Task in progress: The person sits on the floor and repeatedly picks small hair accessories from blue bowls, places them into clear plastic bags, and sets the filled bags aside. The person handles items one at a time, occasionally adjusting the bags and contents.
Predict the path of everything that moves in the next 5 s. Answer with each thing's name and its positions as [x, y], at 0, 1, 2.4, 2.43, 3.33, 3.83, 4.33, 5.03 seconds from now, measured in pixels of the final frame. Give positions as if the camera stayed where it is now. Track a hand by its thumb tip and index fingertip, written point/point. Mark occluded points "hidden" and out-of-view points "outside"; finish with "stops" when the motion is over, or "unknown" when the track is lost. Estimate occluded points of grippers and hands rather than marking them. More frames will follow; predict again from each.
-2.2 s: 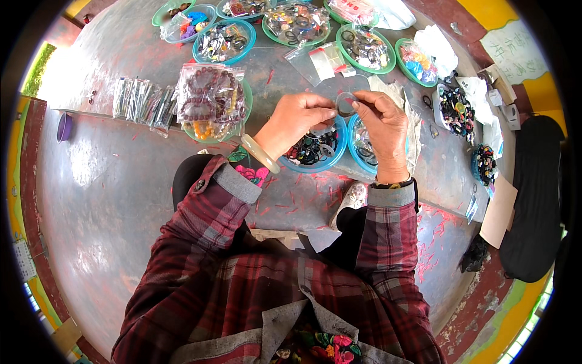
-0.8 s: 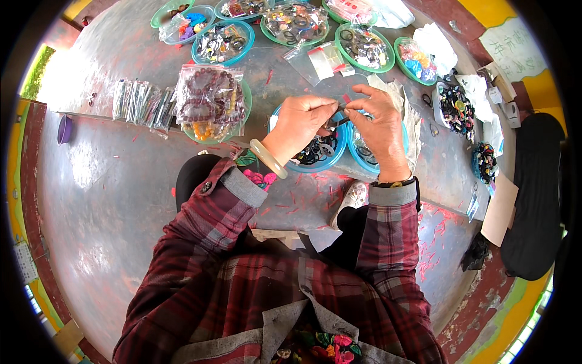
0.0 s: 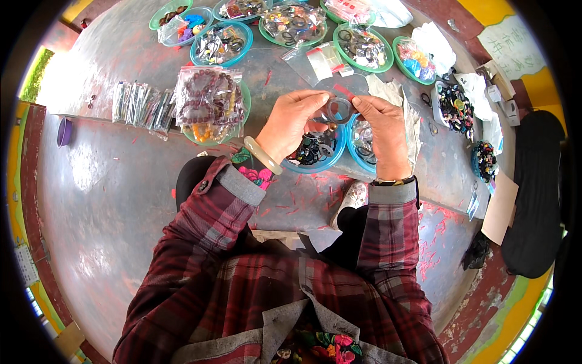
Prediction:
small clear plastic bag: [336, 108] [345, 118] [329, 112] [329, 112] [359, 96] [333, 110] [329, 110] [323, 112]
brown hair tie with gold bead: [337, 110] [345, 124] [328, 120] [329, 120] [355, 104] [333, 116] [329, 120] [323, 119]
red peel-off bag strip: [343, 91] [354, 100] [336, 87] [337, 87] [375, 78] [338, 87] [332, 84] [328, 89]
left hand: [323, 95]/[331, 97] [319, 101]/[330, 93] [325, 96]/[328, 102] [325, 96]/[328, 102] [332, 109]/[336, 108] [324, 97]/[329, 98] [318, 94]/[326, 94] [316, 93]/[323, 95]
right hand: [357, 101]/[352, 102] [359, 104]/[361, 101] [347, 102]/[343, 105] [346, 103]/[342, 105] [376, 94]/[372, 93] [351, 99]/[346, 99] [347, 100]/[342, 104] [354, 99]/[353, 101]

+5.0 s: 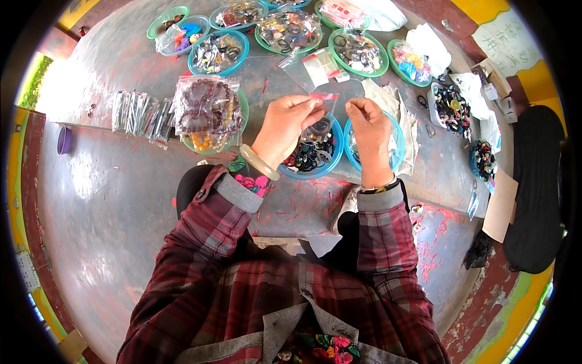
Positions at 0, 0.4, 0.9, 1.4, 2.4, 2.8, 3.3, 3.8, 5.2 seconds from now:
small clear plastic bag: [319, 119] [323, 130] [325, 133] [326, 134] [325, 128] [327, 133] [328, 132] [323, 136] [319, 140]
brown hair tie with gold bead: [319, 126] hidden hidden hidden hidden hidden hidden [323, 140] [318, 142]
red peel-off bag strip: [324, 96] hidden hidden hidden [327, 111] [343, 115] [362, 122] [381, 129] hidden
left hand: [312, 101]/[319, 102] [322, 114]/[326, 113] [320, 124]/[327, 119] [317, 125]/[328, 119] [321, 114]/[326, 114] [323, 121]/[328, 116] [323, 119]/[329, 114] [322, 111]/[330, 115] [318, 116]/[325, 118]
right hand: [350, 105]/[348, 107] [333, 115]/[334, 110] [335, 122]/[334, 119] [335, 122]/[336, 119] [341, 116]/[340, 108] [335, 120]/[334, 115] [341, 116]/[342, 114] [397, 127]/[393, 125] [411, 251]/[410, 248]

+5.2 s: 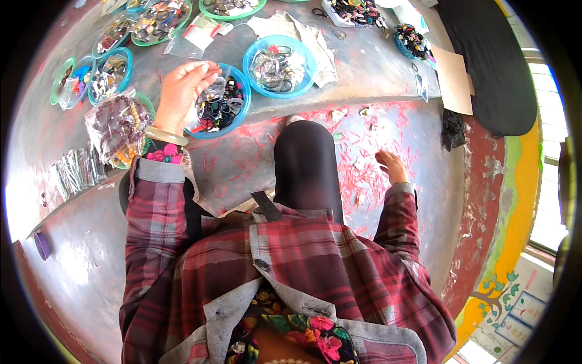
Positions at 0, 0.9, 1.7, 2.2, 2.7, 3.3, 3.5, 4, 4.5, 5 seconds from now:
small clear plastic bag: [215, 86] [219, 86] [219, 76] [204, 68] [219, 70] [215, 75] [212, 75] [209, 74] stops
brown hair tie with gold bead: [215, 88] [219, 88] [222, 74] [204, 69] [221, 73] [218, 79] [215, 79] [212, 77] stops
left hand: [201, 66]/[211, 65] [208, 64]/[218, 63] [195, 58]/[207, 54] [175, 58]/[188, 51] [202, 60]/[210, 57] [195, 64]/[207, 61] [190, 64]/[203, 60] [192, 62]/[201, 59] [197, 63]/[204, 60] [189, 58]/[201, 58]
right hand: [381, 155]/[380, 153] [405, 151]/[392, 147] [275, 60]/[271, 50] [213, 49]/[214, 46] [225, 54]/[223, 50] [223, 56]/[217, 53] [221, 53]/[215, 53] [221, 55]/[213, 53] [211, 61]/[211, 57] [214, 53]/[214, 54]

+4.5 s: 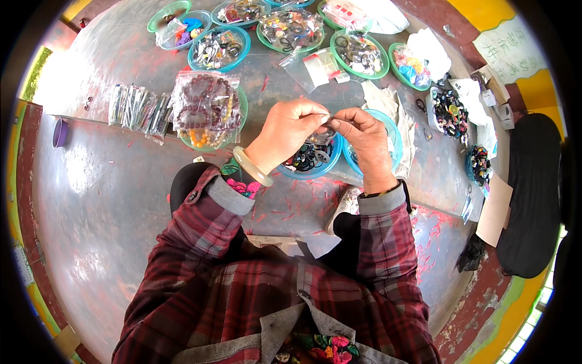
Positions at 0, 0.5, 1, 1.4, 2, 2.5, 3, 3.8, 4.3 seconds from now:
small clear plastic bag: [323, 133] [326, 134] [330, 137] [332, 135] [320, 99] [318, 125] [319, 124] [328, 125] [330, 113]
brown hair tie with gold bead: [324, 135] [328, 138] [330, 139] [331, 141] [322, 101] [319, 125] [320, 124] [331, 127] [329, 113]
left hand: [322, 116]/[327, 114] [321, 108]/[327, 113] [329, 121]/[330, 125] [326, 116]/[328, 122] [299, 90]/[309, 90] [321, 109]/[321, 102] [318, 104]/[322, 105] [327, 119]/[330, 121] [320, 110]/[323, 111]
right hand: [335, 122]/[335, 117] [344, 119]/[343, 120] [343, 123]/[341, 121] [354, 110]/[352, 112] [338, 112]/[334, 114] [333, 127]/[334, 117] [343, 117]/[343, 114] [357, 108]/[353, 111] [343, 113]/[341, 116]

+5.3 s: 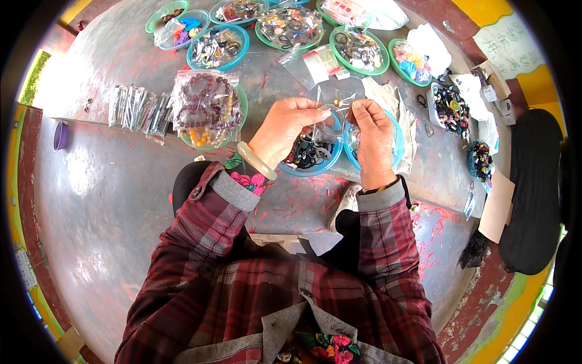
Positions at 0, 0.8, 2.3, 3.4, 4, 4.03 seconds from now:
small clear plastic bag: [334, 114] [324, 104] [332, 116] [348, 105] [337, 109] [338, 108]
brown hair tie with gold bead: [333, 116] [324, 108] [333, 122] [345, 112] [334, 116] [335, 116]
right hand: [356, 104]/[353, 106] [354, 104]/[349, 113] [353, 104]/[348, 105] [375, 101]/[368, 101] [363, 98]/[355, 102] [363, 98]/[355, 102]

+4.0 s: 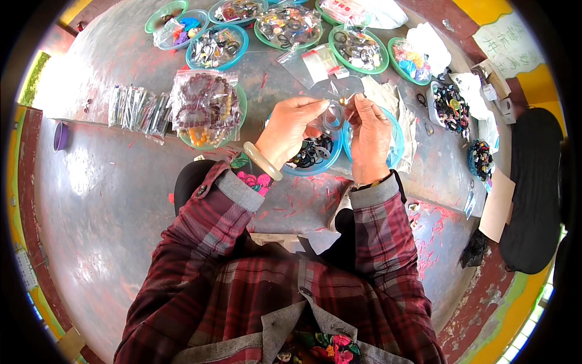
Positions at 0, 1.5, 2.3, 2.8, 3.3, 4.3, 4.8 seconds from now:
small clear plastic bag: [336, 107] [344, 96] [398, 108] [383, 140] [370, 139] stops
brown hair tie with gold bead: [334, 115] [343, 103] [393, 112] [383, 140] [374, 141] hidden hidden
left hand: [324, 102]/[329, 106] [303, 85]/[309, 89] [295, 82]/[304, 89] [232, 51]/[246, 51] [246, 54]/[258, 57] [236, 58]/[251, 59] [239, 59]/[254, 60]
right hand: [362, 97]/[354, 101] [350, 106]/[344, 99] [400, 112]/[396, 113] [391, 138]/[391, 136] [398, 127]/[397, 124] [280, 145]/[282, 147] [279, 146]/[282, 148]

